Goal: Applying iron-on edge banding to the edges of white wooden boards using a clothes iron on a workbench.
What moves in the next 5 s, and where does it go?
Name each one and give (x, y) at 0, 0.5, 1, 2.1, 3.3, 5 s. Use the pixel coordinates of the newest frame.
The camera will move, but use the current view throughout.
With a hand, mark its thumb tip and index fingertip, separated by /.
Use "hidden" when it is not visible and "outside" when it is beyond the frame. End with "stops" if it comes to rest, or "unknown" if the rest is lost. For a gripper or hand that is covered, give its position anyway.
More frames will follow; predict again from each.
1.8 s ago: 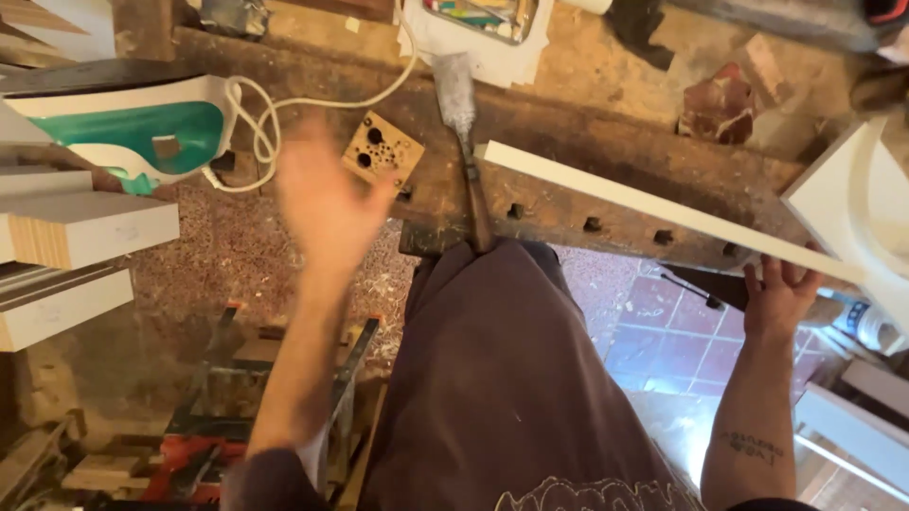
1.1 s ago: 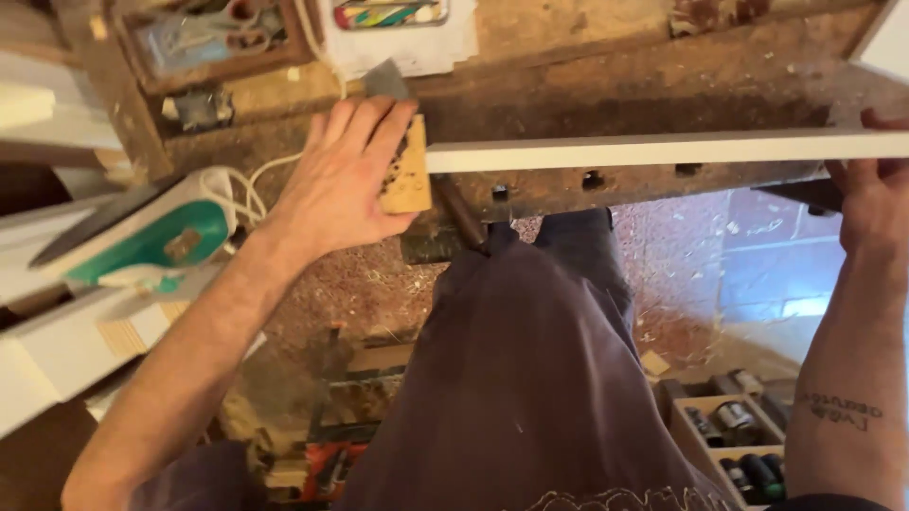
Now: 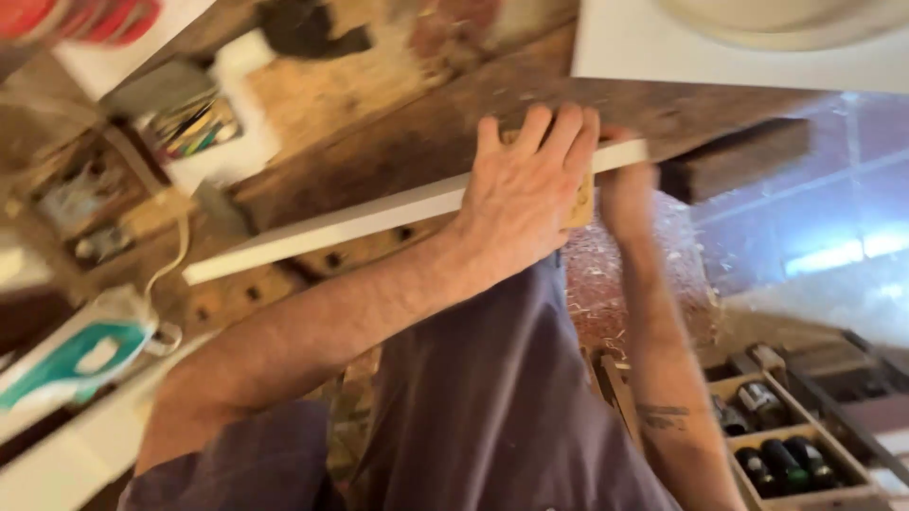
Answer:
wooden block with drilled holes: (571, 192) (105, 337) (174, 284) (128, 315) (181, 284) (181, 284)
long white board: (419, 203) (444, 208) (435, 199) (418, 193) (393, 230) (380, 207)
left hand: (556, 229)/(580, 110) (123, 329)/(64, 281) (216, 318)/(172, 236) (169, 335)/(118, 289) (255, 243)/(265, 253) unknown
right hand: (599, 145)/(583, 126) (587, 146)/(593, 143) (579, 138)/(579, 129) (564, 149)/(578, 143) (636, 153)/(644, 184) outside

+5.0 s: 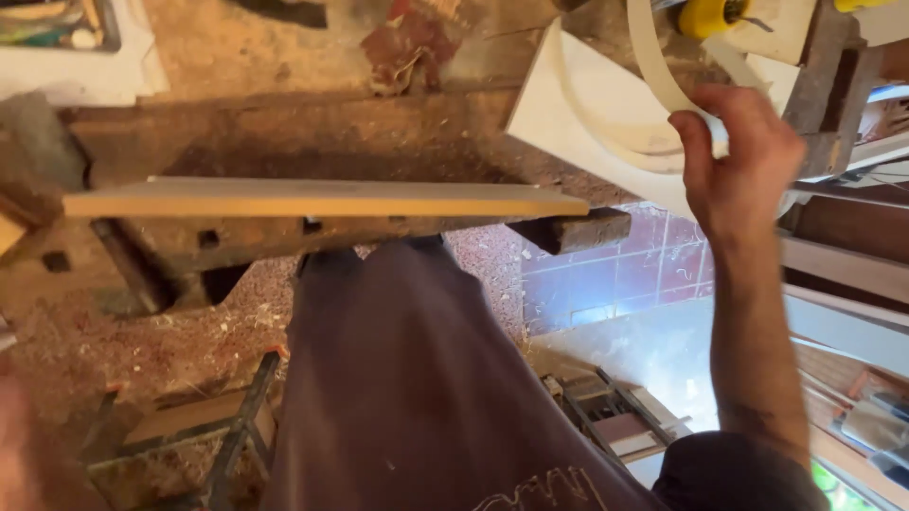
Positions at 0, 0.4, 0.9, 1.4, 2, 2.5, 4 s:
white edge banding strip: (656, 71) (287, 380) (276, 285) (359, 292) (325, 285) (313, 227) (314, 211)
right hand: (673, 110)/(679, 104) (351, 398)/(346, 367) (494, 261)/(493, 211) (525, 246)/(553, 205) (473, 213)/(488, 205) (565, 169)/(573, 182) (296, 363)/(287, 350)

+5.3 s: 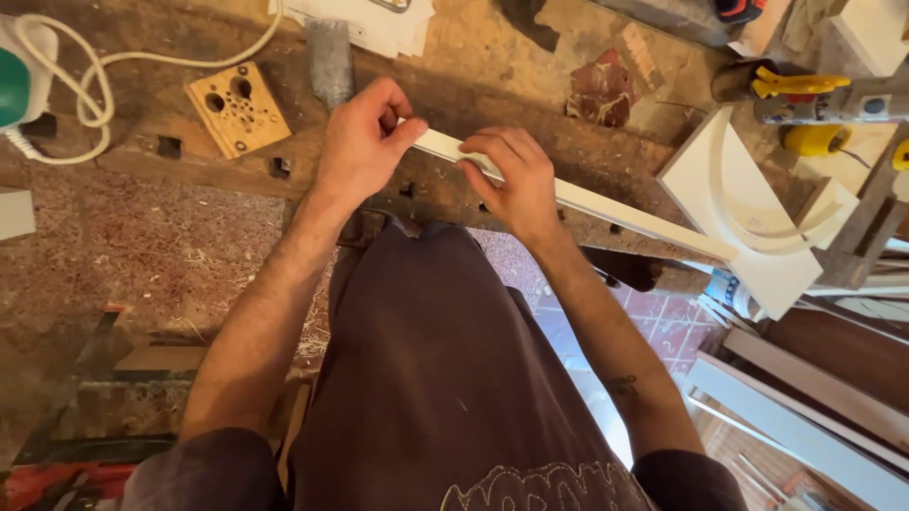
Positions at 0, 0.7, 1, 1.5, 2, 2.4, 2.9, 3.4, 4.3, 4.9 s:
long white board: (568, 202) (571, 204) (573, 197) (575, 214) (592, 220) (613, 210) (644, 205) (649, 207) (632, 204) (704, 231)
white edge banding strip: (568, 193) (571, 192) (572, 187) (576, 201) (593, 208) (615, 204) (645, 203) (647, 211) (631, 206) (702, 234)
green and white clothes iron: (17, 78) (17, 78) (17, 78) outside (193, 61) (398, 49) (510, 57) (496, 37) (658, 129) (752, 202)
left hand: (420, 121)/(405, 122) (411, 114)/(401, 129) (67, 144)/(79, 152) outside (181, 81)/(180, 17) (368, 126)/(406, 97) (411, 106)/(457, 113) (378, 114)/(415, 102) (544, 151)/(572, 152) (641, 210)/(674, 201)
right hand: (460, 156)/(463, 149) (461, 157)/(464, 147) (463, 155)/(468, 143) (465, 156)/(473, 150) (470, 164)/(474, 157) (479, 167)/(481, 155) (548, 183)/(553, 167) (560, 197)/(570, 183) (632, 220)/(640, 209) (709, 248)/(717, 241)

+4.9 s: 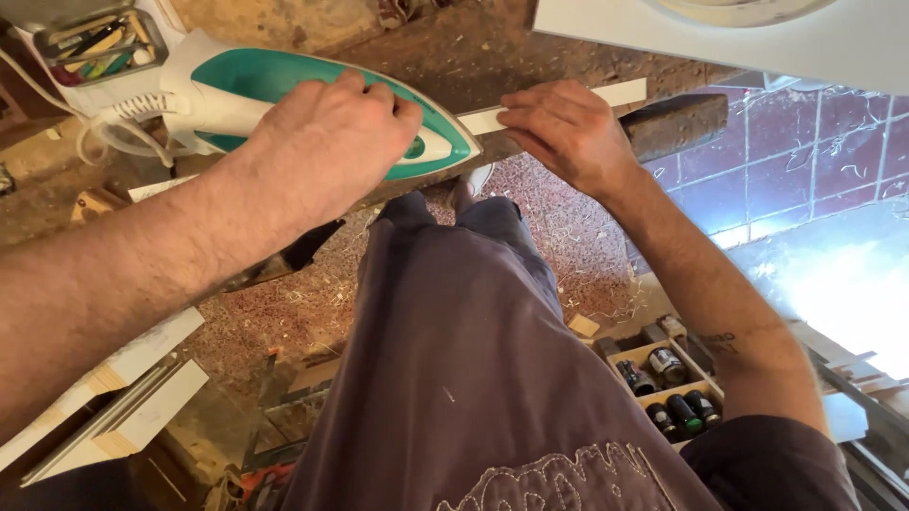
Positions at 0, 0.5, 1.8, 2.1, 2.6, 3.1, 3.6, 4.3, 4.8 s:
long white board: (476, 118) (575, 99) hidden hidden hidden (586, 95) (469, 119) (488, 115) (502, 112)
white edge banding strip: (476, 124) (575, 102) hidden hidden hidden (587, 92) (469, 118) (489, 114) (502, 111)
green and white clothes iron: (315, 114) (423, 98) (604, 77) (606, 74) (604, 79) (463, 111) (333, 136) (630, 59) (347, 131)
left hand: (342, 156)/(394, 112) (449, 127)/(495, 88) (643, 73)/(648, 60) (624, 82)/(656, 60) (635, 84)/(649, 71) (516, 121)/(527, 75) (377, 179)/(360, 113) (686, 82)/(694, 75) (399, 163)/(411, 82)
right hand: (501, 134)/(503, 120) (595, 108)/(607, 101) (606, 100)/(605, 89) (610, 96)/(608, 80) (602, 99)/(609, 74) (598, 96)/(607, 81) (604, 89)/(607, 81) (591, 103)/(597, 81) (593, 91)/(599, 75)

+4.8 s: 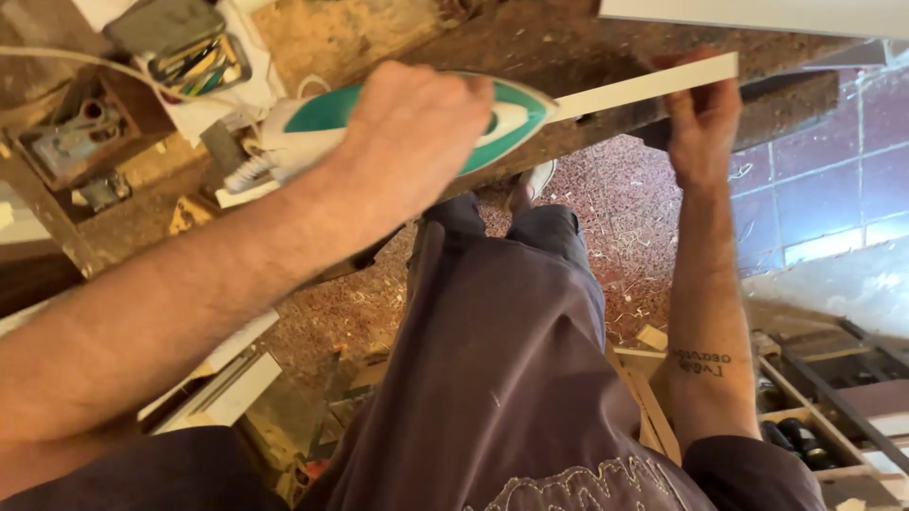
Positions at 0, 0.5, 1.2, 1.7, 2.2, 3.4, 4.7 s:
long white board: (568, 108) (475, 130) (488, 128) (566, 105) hidden (492, 135) hidden
white edge banding strip: (568, 106) (475, 134) (488, 132) (566, 107) hidden (493, 136) hidden
green and white clothes iron: (412, 131) (215, 180) (204, 178) (420, 129) (667, 71) (190, 199) (581, 50)
left hand: (462, 161)/(475, 79) (247, 219)/(229, 157) (193, 230)/(239, 167) (474, 135)/(495, 110) (653, 78)/(693, 48) (212, 244)/(220, 194) (694, 94)/(680, 93)
right hand: (671, 78)/(679, 60) (649, 80)/(672, 64) (655, 75)/(672, 68) (675, 81)/(696, 56) (658, 82)/(671, 62) stops

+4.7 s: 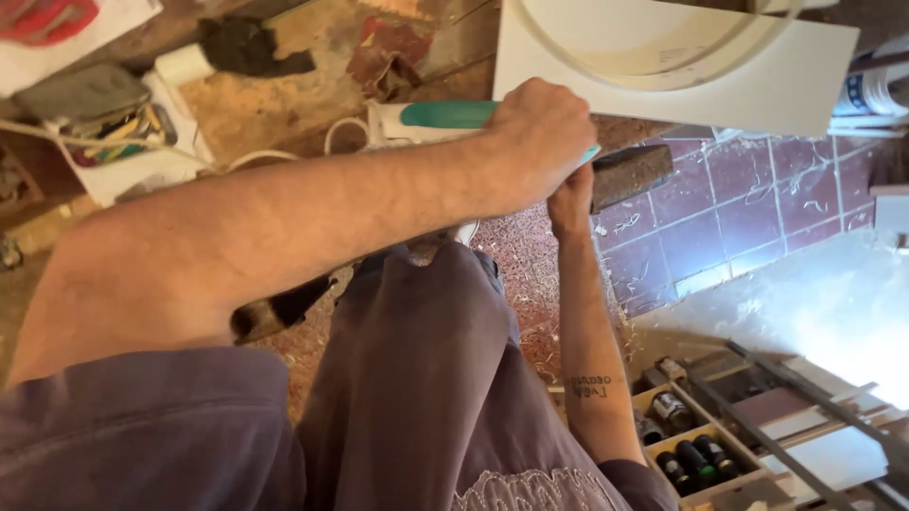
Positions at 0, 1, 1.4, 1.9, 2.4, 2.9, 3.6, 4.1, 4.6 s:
wooden block with drilled holes: (102, 293) (102, 293) (102, 293) (102, 293) (102, 293) (97, 272) (412, 206) (592, 163) (352, 222)
long white board: hidden (428, 172) (439, 165) (448, 168) (444, 171) (426, 180) (446, 179) (420, 183) (399, 192)
white edge banding strip: hidden (427, 161) (441, 155) (448, 156) (445, 164) (427, 181) (444, 189) (419, 187) (401, 200)
green and white clothes iron: (476, 125) outside outside outside stops
left hand: (557, 160)/(548, 159) outside outside outside (41, 334)/outside (109, 319)/(22, 241) (416, 226)/(421, 140) (600, 187)/(620, 88) (317, 214)/(326, 167)
right hand: (541, 151)/(554, 137) (549, 168)/(556, 145) (551, 163)/(559, 136) (553, 164)/(557, 136) (541, 164)/(549, 142) (527, 149)/(547, 134) (561, 156)/(556, 139) (539, 144)/(541, 133) (530, 151)/(529, 146)

